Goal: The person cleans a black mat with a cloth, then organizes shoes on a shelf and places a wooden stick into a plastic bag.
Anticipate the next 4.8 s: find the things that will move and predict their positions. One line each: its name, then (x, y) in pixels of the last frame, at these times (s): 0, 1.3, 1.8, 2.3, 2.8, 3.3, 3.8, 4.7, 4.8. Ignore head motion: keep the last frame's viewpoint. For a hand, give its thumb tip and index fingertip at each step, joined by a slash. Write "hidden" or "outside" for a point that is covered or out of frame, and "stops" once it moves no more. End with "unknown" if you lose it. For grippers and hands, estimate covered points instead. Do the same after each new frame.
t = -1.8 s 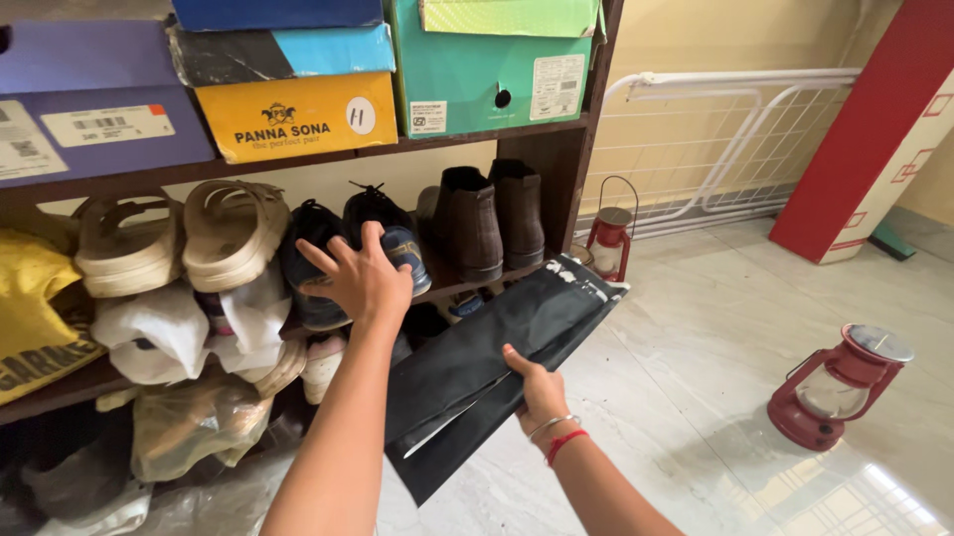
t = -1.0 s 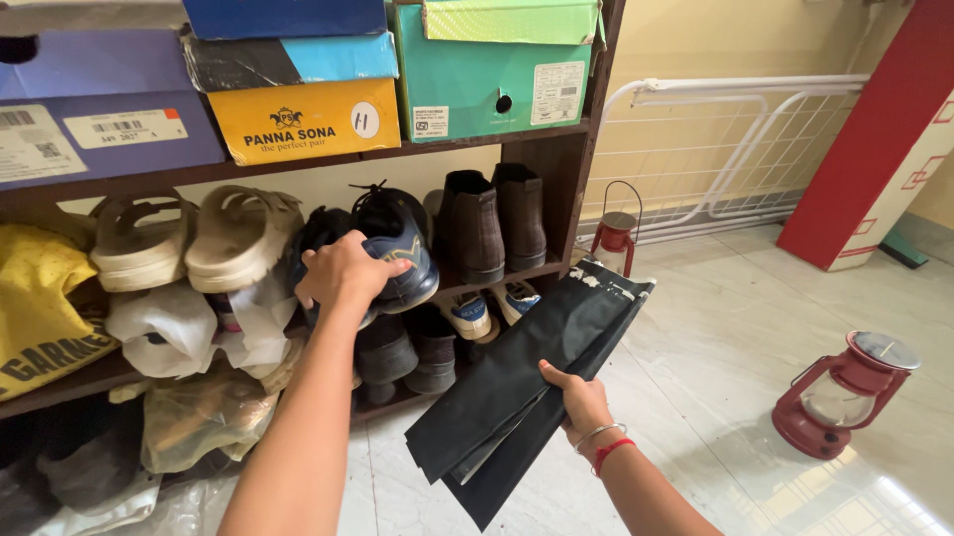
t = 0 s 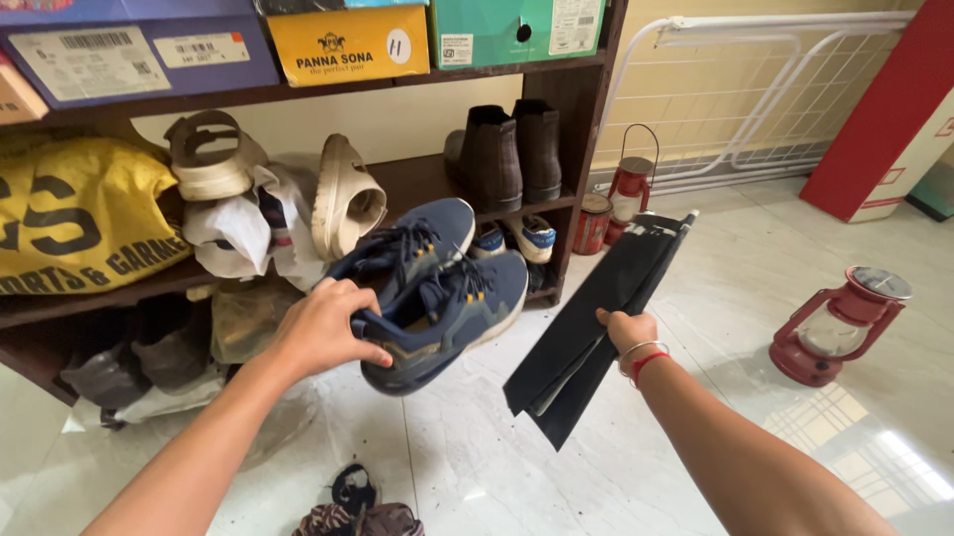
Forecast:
folded black mat: (596, 325) (582, 281) (584, 273) (623, 308) (730, 341) (753, 366) (734, 364) (554, 298) (525, 279)
navy sneaker: (405, 253) (450, 402) stops
navy sneaker: (450, 320) (503, 414) stops
brown ankle boot: (487, 159) (487, 159) (487, 159) (482, 138) (528, 219) (604, 254) (611, 381) (589, 419) (589, 419)
brown ankle boot: (538, 150) (538, 150) (538, 150) (534, 148) (571, 238) (635, 319) (642, 425) (637, 410) (637, 410)
left hand: (388, 364)/(372, 319) (481, 245)/(477, 234) (560, 171)/(538, 97) (549, 152)/(531, 135) (561, 256)/(544, 233) (629, 336)/(615, 312) (641, 449)/(627, 427) (544, 262)/(495, 260) (507, 264)/(529, 282)
right hand: (600, 314)/(611, 319) (599, 265)/(600, 270) (599, 258)/(592, 263) (646, 292)/(642, 298) (734, 330)/(754, 342) (759, 348)/(784, 349) (736, 347)/(754, 340) (567, 302)/(558, 259) (555, 274)/(560, 230)

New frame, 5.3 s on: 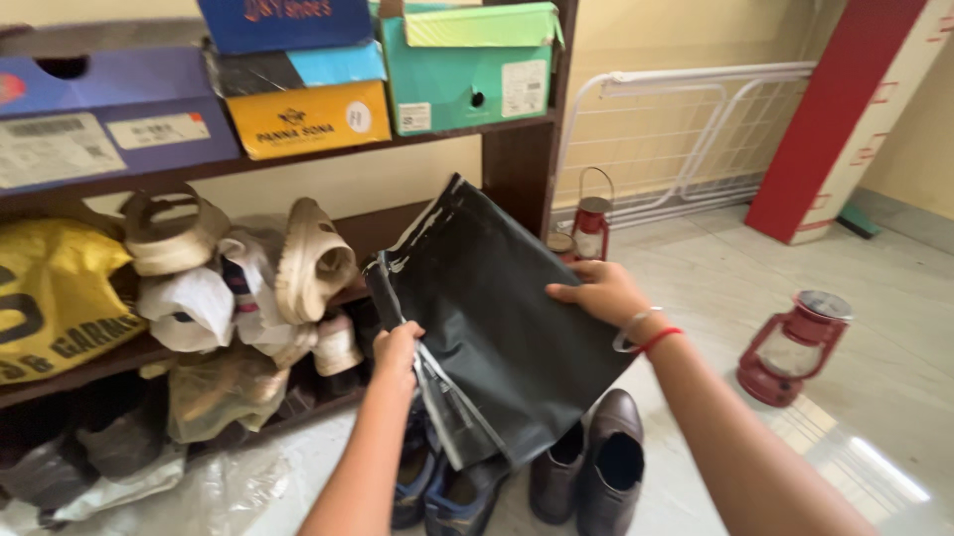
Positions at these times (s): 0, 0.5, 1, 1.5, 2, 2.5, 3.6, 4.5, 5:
folded black mat: (489, 320) (451, 266) (430, 248) (416, 227) (416, 229) (391, 242) stops
brown ankle boot: (558, 473) (558, 473) (558, 473) (558, 473) (558, 473) (558, 473) (562, 416) (530, 319) (470, 313)
brown ankle boot: (611, 462) (611, 462) (611, 462) (611, 462) (611, 462) (611, 462) (612, 451) (594, 311) (578, 300)
left hand: (420, 327)/(415, 327) (420, 291)/(389, 306) (420, 281)/(444, 289) (427, 262)/(446, 283) (385, 268)/(402, 285) (391, 275)/(409, 288) (573, 502)/(561, 456) (537, 360)/(513, 345) (466, 314)/(449, 284)
right hand: (552, 290)/(559, 275) (533, 280)/(544, 252) (529, 262)/(543, 247) (484, 281)/(513, 257) (458, 319)/(474, 287) (485, 321)/(496, 291) (584, 484)/(616, 483) (606, 364)/(620, 361) (604, 315)/(628, 304)

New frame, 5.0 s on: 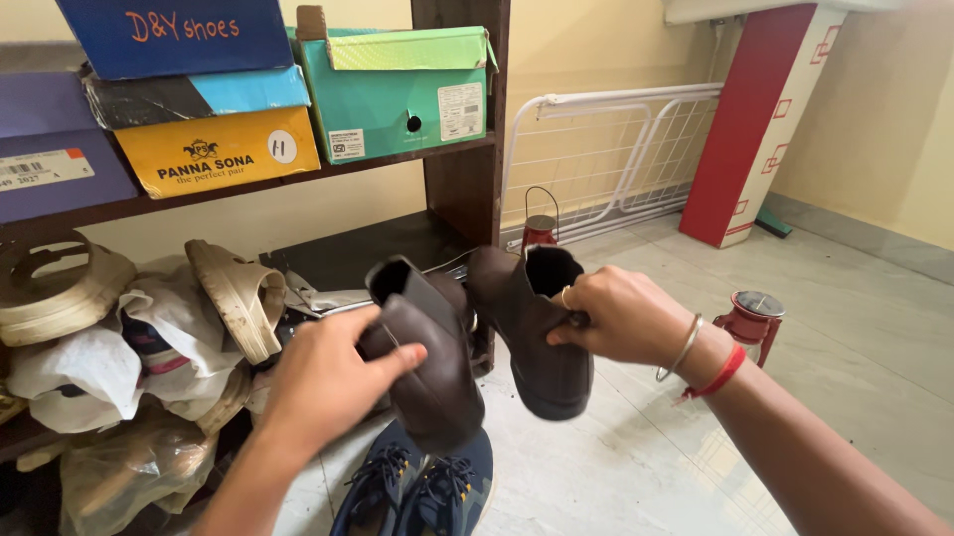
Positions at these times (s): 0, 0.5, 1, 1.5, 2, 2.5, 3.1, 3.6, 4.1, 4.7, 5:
navy sneaker: (380, 484) (380, 484) (380, 484) (380, 484) (380, 484) (380, 483) (378, 481) (376, 499) (380, 489) (348, 421) (350, 425)
navy sneaker: (450, 488) (450, 488) (450, 488) (450, 488) (450, 488) (458, 489) (465, 519) (482, 495) (506, 471) (481, 451) (484, 449)
brown ankle boot: (425, 354) (392, 230) (400, 221) (400, 230) (397, 243) stops
brown ankle boot: (534, 328) (469, 240) (448, 211) (451, 224) (452, 237) stops
left hand: (421, 354)/(401, 324) (417, 247)/(397, 230) (434, 244)/(388, 203) (437, 271)/(382, 232) (401, 383)/(398, 351) outside (384, 499)/(398, 470) (398, 455)/(404, 410) (278, 378)/(294, 330) (241, 354)/(229, 330) (242, 357)/(220, 326)
right hand: (560, 341)/(582, 328) (485, 261)/(489, 245) (447, 247)/(473, 184) (446, 270)/(485, 240) (426, 391)/(452, 352) outside outside/(411, 462) (417, 499)/(415, 443) (416, 500)/(408, 451) (372, 471)/(373, 406) (378, 468)/(377, 398)

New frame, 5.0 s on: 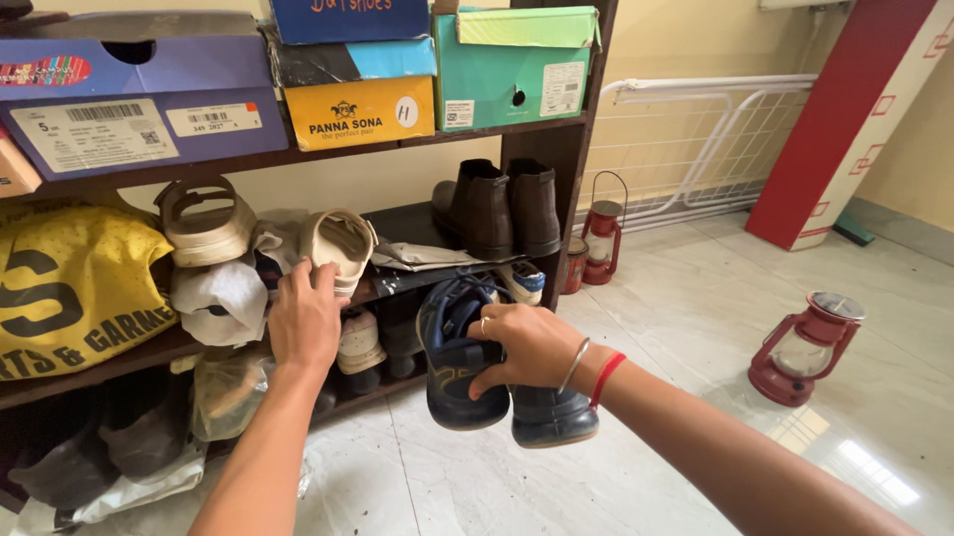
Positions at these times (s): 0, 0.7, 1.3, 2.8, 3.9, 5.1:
navy sneaker: (459, 357) (409, 326) (371, 257) (353, 258) (353, 251) (351, 246)
navy sneaker: (549, 405) (542, 415) (462, 277) (439, 255) hidden outside
beige clog: (337, 250) (318, 243) (266, 225) (264, 228) (285, 221) (283, 223)
left hand: (346, 297)/(332, 267) (332, 291)/(304, 268) (285, 247)/(233, 256) (289, 256)/(242, 259) (312, 252)/(282, 240) (468, 417)/(471, 402)
right hand: (476, 400)/(473, 340) (461, 423)/(448, 366) (421, 344)/(412, 325) (382, 305)/(367, 269) (360, 261)/(357, 235) (472, 407)/(459, 365)

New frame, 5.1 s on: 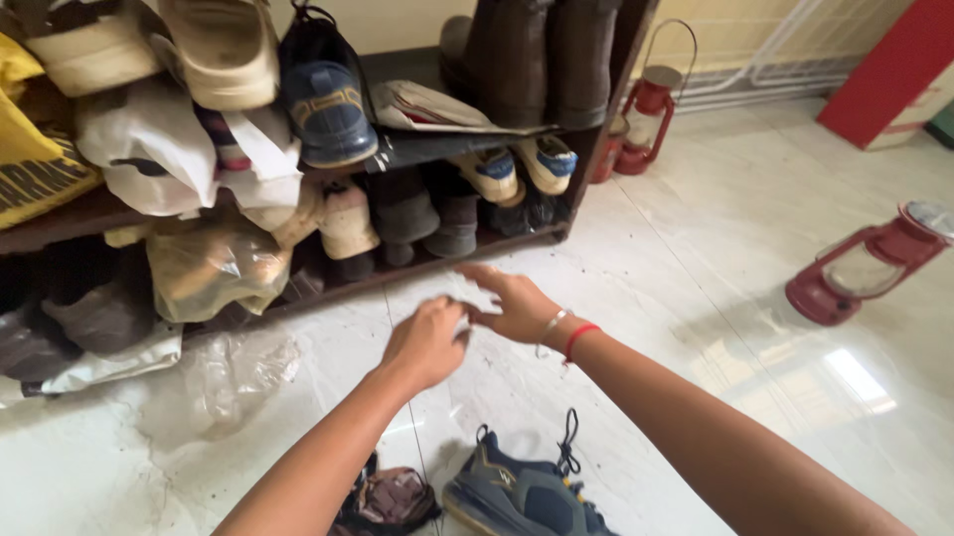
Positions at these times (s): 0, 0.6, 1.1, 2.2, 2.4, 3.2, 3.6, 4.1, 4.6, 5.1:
navy sneaker: (325, 92) (325, 92) (325, 92) (325, 92) (325, 92) (325, 92) (325, 92) (326, 90) (324, 70) (350, 85)
navy sneaker: (522, 494) (522, 494) (575, 527) (541, 353) (507, 277) (402, 27) (427, 59) (427, 69) (427, 70) (434, 76)
left hand: (466, 332)/(470, 313) (517, 463)/(526, 454) (533, 477)/(522, 457) (492, 388)/(482, 349) (479, 323)/(447, 296) (463, 76)/(418, 44) (418, 86)/(380, 21) (374, 143)/(279, 48) (369, 99)/(319, 61) (370, 113)/(336, 71)
right hand: (471, 320)/(458, 268) (584, 436)/(558, 417) (582, 451)/(573, 445) (565, 361)/(555, 326) (549, 282)/(535, 231) (489, 225)/(513, 137) (469, 210)/(496, 134) (418, 157)/(487, 101) (420, 147)/(483, 92) (425, 157)/(490, 108)

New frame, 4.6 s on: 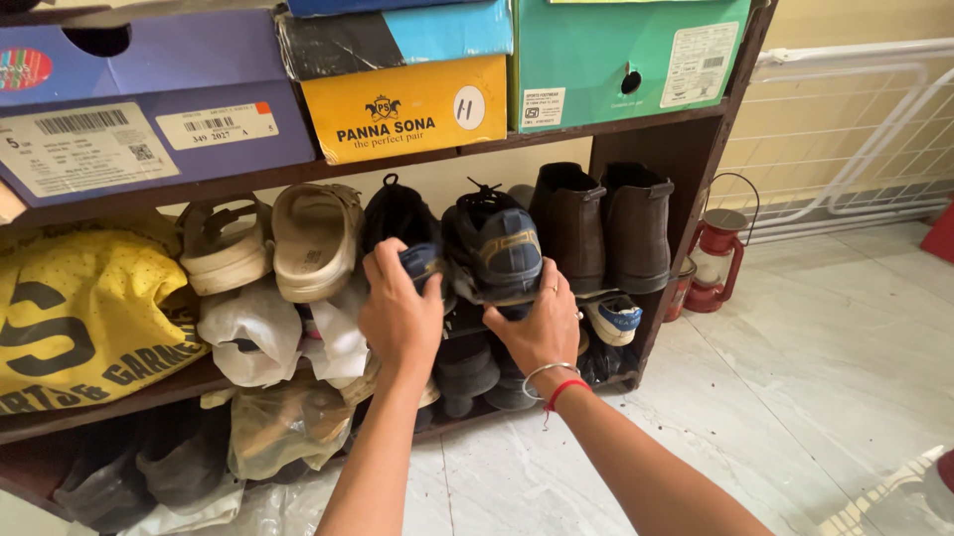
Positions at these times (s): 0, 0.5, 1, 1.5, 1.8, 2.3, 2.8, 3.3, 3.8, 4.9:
navy sneaker: (405, 238) (426, 249) (421, 234) (425, 242) (425, 238) (423, 255) (413, 257) (400, 257) stops
beige clog: (315, 241) (315, 241) (315, 241) (315, 241) (315, 241) (315, 241) (337, 228) (319, 227) stops
left hand: (442, 273)/(403, 249) (443, 283)/(416, 252) (433, 278)/(436, 241) (443, 279)/(446, 245) (433, 277)/(443, 244) (387, 280)/(388, 236) (366, 268)/(344, 252) (339, 267)/(310, 257) (372, 303)/(310, 253) (429, 412)/(435, 349)
right hand: (487, 308)/(546, 257) (491, 316)/(553, 269) (483, 314)/(547, 269) (482, 313)/(550, 284) (479, 313)/(547, 286) (479, 309)/(551, 264) (412, 332)/(462, 247) (381, 313)/(446, 267) (401, 339)/(444, 275) (467, 392)/(532, 318)

